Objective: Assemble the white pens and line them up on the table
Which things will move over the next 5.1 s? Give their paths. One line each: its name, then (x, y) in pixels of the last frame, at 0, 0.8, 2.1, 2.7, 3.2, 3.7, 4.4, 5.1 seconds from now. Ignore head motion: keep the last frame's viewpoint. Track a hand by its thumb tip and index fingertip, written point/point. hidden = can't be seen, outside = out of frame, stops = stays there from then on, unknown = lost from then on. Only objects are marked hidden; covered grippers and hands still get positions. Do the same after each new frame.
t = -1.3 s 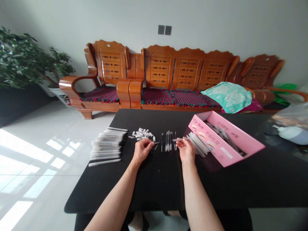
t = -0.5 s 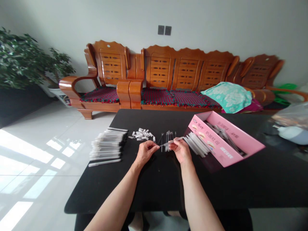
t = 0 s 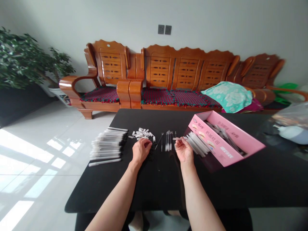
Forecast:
white pen barrel: (180, 138) (172, 140) (169, 141) stops
left hand: (151, 143)/(151, 144) (156, 141)/(155, 143) (159, 144)/(157, 144) (157, 142)/(157, 141) (158, 143)/(156, 144) (158, 143)/(156, 144) (157, 143)/(156, 147) (158, 144)/(157, 144)
right hand: (182, 139)/(183, 138) (173, 140)/(174, 139) (169, 141)/(171, 140) stops

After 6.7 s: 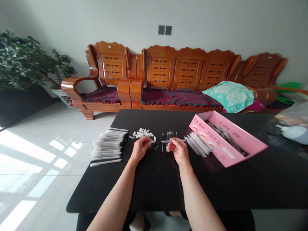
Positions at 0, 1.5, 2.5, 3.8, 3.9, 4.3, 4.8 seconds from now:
white pen barrel: (173, 141) (169, 143) (113, 135) hidden hidden hidden hidden
white pen cap: (151, 142) (160, 146) hidden hidden hidden hidden hidden
left hand: (152, 143)/(152, 142) (160, 147)/(160, 149) (111, 133)/(112, 133) (156, 147)/(156, 147) (158, 149)/(156, 149) (154, 145)/(154, 147) (153, 144)/(154, 146)
right hand: (173, 140)/(171, 139) (169, 142)/(167, 142) (173, 138)/(170, 137) (189, 146)/(189, 146) (188, 146)/(189, 147) (190, 142)/(188, 144) (189, 139)/(187, 141)

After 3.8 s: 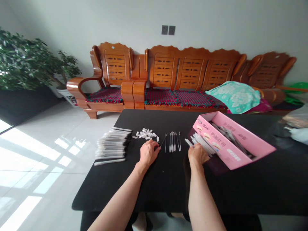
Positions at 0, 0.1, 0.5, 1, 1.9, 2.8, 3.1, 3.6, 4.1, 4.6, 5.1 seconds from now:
white pen barrel: (191, 145) (191, 145) (191, 145) (189, 140) (175, 144) (180, 141) (176, 142) (174, 143) stops
thin ink refill: (163, 141) (163, 141) (163, 141) (163, 143) (165, 149) hidden hidden hidden hidden hidden hidden
right hand: (192, 147)/(193, 147) (192, 147)/(192, 148) (193, 143)/(192, 145) (193, 140)/(191, 142) (178, 142)/(177, 142) (182, 141)/(181, 140) (178, 141)/(178, 141) (175, 142)/(175, 141) stops

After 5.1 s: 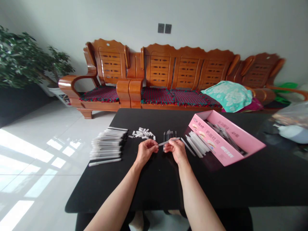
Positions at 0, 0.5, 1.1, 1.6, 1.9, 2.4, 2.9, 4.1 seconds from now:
left hand: (159, 146)/(157, 145) (157, 142)/(158, 147) (160, 146)/(158, 146) (159, 145)/(157, 147) (158, 143)/(157, 147) (158, 144)/(158, 149) (160, 146)/(157, 148) (143, 142)/(146, 140)

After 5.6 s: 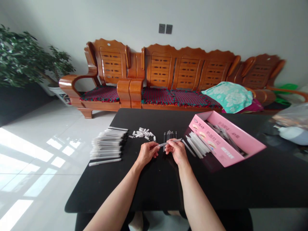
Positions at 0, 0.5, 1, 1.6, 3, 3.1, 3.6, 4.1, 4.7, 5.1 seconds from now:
white pen barrel: (171, 142) (171, 144) (165, 141) (106, 137) hidden hidden hidden hidden hidden hidden
white pen barrel: (189, 148) (189, 148) (189, 148) (189, 148) (181, 143) (180, 143) (177, 143) (176, 143) (177, 140) (183, 139)
thin ink refill: hidden hidden hidden hidden hidden hidden (163, 140) (161, 142) (156, 142) (157, 143)
left hand: (161, 146)/(160, 149) (162, 148)/(163, 152) (155, 142)/(157, 141) (96, 136)/(99, 137) (136, 136)/(138, 133) (145, 139)/(146, 138) (162, 150)/(165, 147) (158, 151)/(157, 150) (151, 144)/(152, 146) (152, 143)/(153, 145)
right hand: (169, 141)/(168, 142) (170, 141)/(169, 143) (172, 138)/(169, 140) (172, 138)/(169, 138) (182, 138)/(182, 141) (181, 138)/(180, 141) (178, 138)/(178, 141) (177, 138)/(177, 141) (179, 138)/(178, 139) (186, 138)/(188, 137)

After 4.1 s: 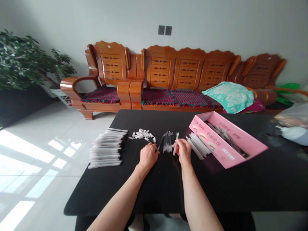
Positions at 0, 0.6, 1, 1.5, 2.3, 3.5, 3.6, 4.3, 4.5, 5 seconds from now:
white pen barrel: (176, 144) (177, 142) (183, 140) (181, 141) (179, 140) (171, 141) stops
left hand: (158, 152)/(156, 151) (151, 145)/(152, 147) (152, 144)/(153, 146) (153, 145)/(155, 147) (151, 144)/(152, 143) (162, 148)/(160, 147) stops
right hand: (177, 139)/(176, 142) (178, 139)/(178, 140) (186, 139)/(188, 138) (184, 139)/(187, 138) (180, 140)/(180, 139) (172, 141)/(174, 140) stops

